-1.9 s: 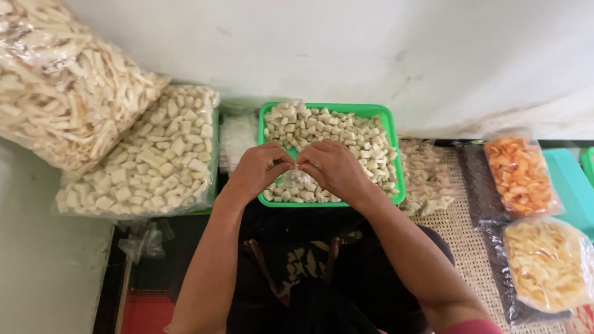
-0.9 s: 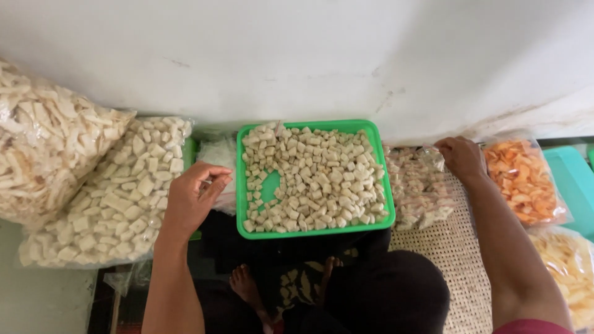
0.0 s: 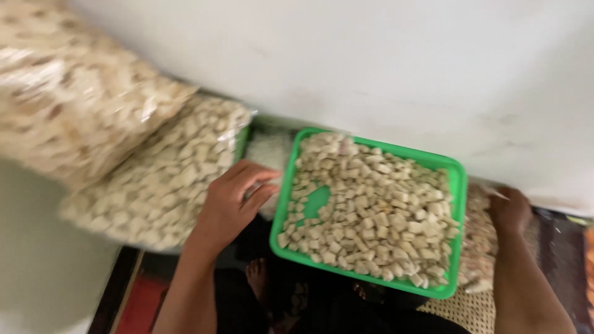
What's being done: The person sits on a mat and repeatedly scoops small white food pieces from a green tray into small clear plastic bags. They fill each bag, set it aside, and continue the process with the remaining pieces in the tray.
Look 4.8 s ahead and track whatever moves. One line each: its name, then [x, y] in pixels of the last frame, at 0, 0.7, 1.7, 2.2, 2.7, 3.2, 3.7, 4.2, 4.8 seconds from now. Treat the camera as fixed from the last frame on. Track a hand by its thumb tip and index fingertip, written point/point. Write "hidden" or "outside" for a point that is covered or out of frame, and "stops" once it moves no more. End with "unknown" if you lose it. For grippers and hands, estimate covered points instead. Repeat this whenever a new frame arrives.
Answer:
small empty clear zip bag: hidden hidden hidden [253, 167] [283, 192] [298, 213] [295, 203] stops
left hand: [274, 189]/[279, 177] [240, 178]/[241, 161] [228, 182]/[234, 170] [252, 186]/[242, 159] [267, 193]/[277, 169] [295, 191]/[296, 193] [290, 191]/[284, 191] [289, 193]/[293, 189] [289, 196]/[287, 189]
right hand: [492, 197]/[497, 191] [327, 193]/[315, 186] [275, 178]/[284, 183] [265, 166]/[268, 163] [292, 195]/[290, 185] [306, 199]/[298, 193] [297, 211]/[300, 208] [297, 211]/[303, 210] [293, 215]/[298, 212]

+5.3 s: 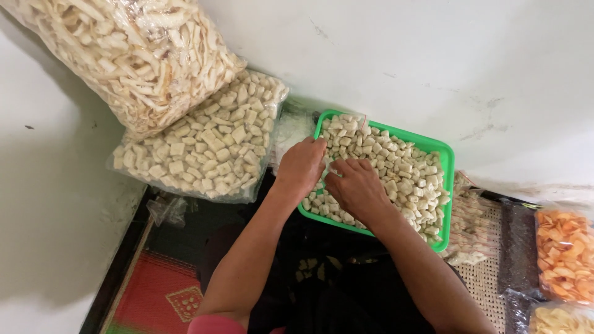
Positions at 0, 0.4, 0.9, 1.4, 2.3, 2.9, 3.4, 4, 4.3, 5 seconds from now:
small empty clear zip bag: [325, 172] [329, 171] [331, 177] [335, 179] [173, 222] [191, 221] [204, 221] stops
small clear zip bag with red strip: hidden hidden hidden hidden hidden [292, 157] [329, 167] [346, 161] [344, 159] [351, 172]
left hand: [320, 164]/[319, 158] [323, 164]/[322, 162] [332, 168]/[334, 162] [339, 165]/[339, 161] [150, 218]/[154, 224] [125, 225]/[80, 200] [322, 170]/[312, 125] [355, 171]/[343, 164] [358, 172]/[342, 166] [364, 190]/[349, 178]
right hand: [324, 183]/[331, 181] [326, 184]/[332, 181] [337, 179]/[333, 177] [352, 167]/[342, 161] [283, 175]/[282, 159] [295, 148]/[288, 144] [339, 154]/[334, 141] [391, 148]/[389, 137] [374, 157]/[371, 148] [363, 184]/[365, 178]

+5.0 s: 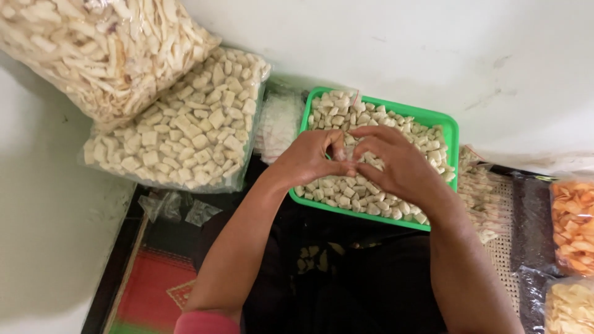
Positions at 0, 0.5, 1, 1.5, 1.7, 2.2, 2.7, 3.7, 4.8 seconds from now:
small clear zip bag with red strip: [342, 153] [351, 168] [345, 172] [356, 190] [345, 171] [326, 141] [317, 142] [333, 162] [320, 148]
left hand: [357, 172]/[341, 161] [353, 158]/[359, 140] [347, 161]/[348, 156] [348, 170]/[341, 171] [340, 162]/[337, 162] [312, 141]/[307, 143] [304, 139]/[297, 147] [320, 149]/[319, 159] [298, 145]/[304, 148]
right hand: [355, 166]/[356, 158] [359, 157]/[359, 152] [361, 167]/[363, 161] [362, 173]/[363, 172] [351, 170]/[359, 164] [352, 161]/[345, 155] [335, 174]/[326, 165] [334, 156]/[333, 153] [329, 172]/[324, 165]

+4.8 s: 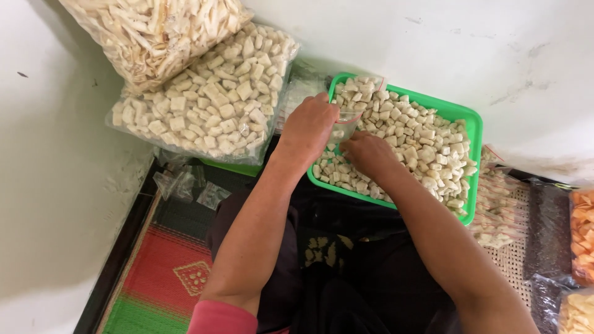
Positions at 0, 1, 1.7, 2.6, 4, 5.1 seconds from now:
small clear zip bag with red strip: [344, 127] [356, 144] [343, 127] [340, 132] [340, 120] [349, 130]
left hand: [323, 123]/[328, 126] [335, 132]/[340, 140] [318, 123]/[325, 128] [314, 129]/[319, 128] [320, 116]/[323, 120] [326, 126]/[330, 132]
right hand: [348, 157]/[343, 150] [361, 132]/[358, 134] [383, 120]/[368, 104] [357, 155]/[353, 149] [337, 150]/[331, 144] [369, 121]/[359, 110]

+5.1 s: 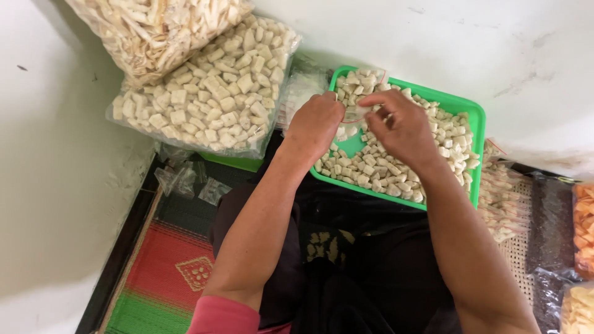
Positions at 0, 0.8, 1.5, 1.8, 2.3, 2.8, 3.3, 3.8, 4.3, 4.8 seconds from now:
small clear zip bag with red strip: [350, 123] [345, 119] [340, 115] [344, 118] [349, 130] [341, 116] [341, 114] [351, 130] [353, 123] [349, 118]
left hand: [327, 120]/[331, 126] [322, 115]/[327, 119] [318, 115]/[321, 118] [319, 118]/[325, 121] [329, 123]/[337, 127] [319, 116]/[324, 114] [318, 118]/[323, 116] [331, 130]/[337, 129] [327, 126]/[336, 126] [321, 124]/[330, 119]
right hand: [370, 114]/[360, 103] [374, 124]/[365, 120] [334, 154]/[336, 146] [366, 117]/[364, 110] [357, 116]/[354, 115] [346, 138]/[345, 130] [350, 143]/[352, 138] [357, 117]/[355, 109] [387, 104]/[371, 107] [351, 156]/[346, 149]

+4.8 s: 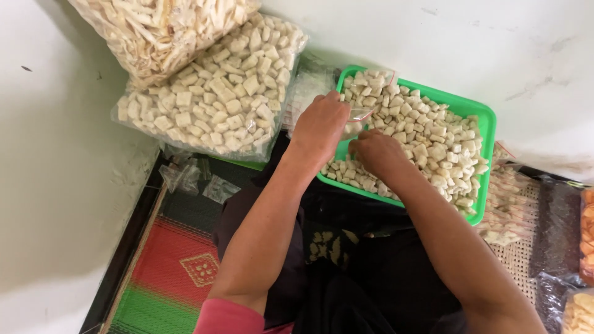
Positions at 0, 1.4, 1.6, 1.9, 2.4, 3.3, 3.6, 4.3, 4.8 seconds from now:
small clear zip bag with red strip: [356, 122] [358, 123] [356, 122] [354, 116] [343, 108] [344, 117] [344, 120] [354, 130] [353, 135]
left hand: [328, 128]/[337, 123] [344, 118]/[342, 128] [341, 114]/[343, 123] [339, 114]/[339, 122] [328, 106]/[330, 109] [334, 116]/[330, 120] [335, 117]/[330, 122] [344, 122]/[334, 136] [340, 128]/[339, 138]
right hand: [357, 157]/[352, 151] [369, 107]/[362, 104] [378, 106]/[361, 104] [387, 102]/[368, 89] [353, 135]/[345, 129] [347, 154]/[346, 145] [346, 150]/[347, 146] [368, 119]/[366, 113] [379, 124]/[368, 125]

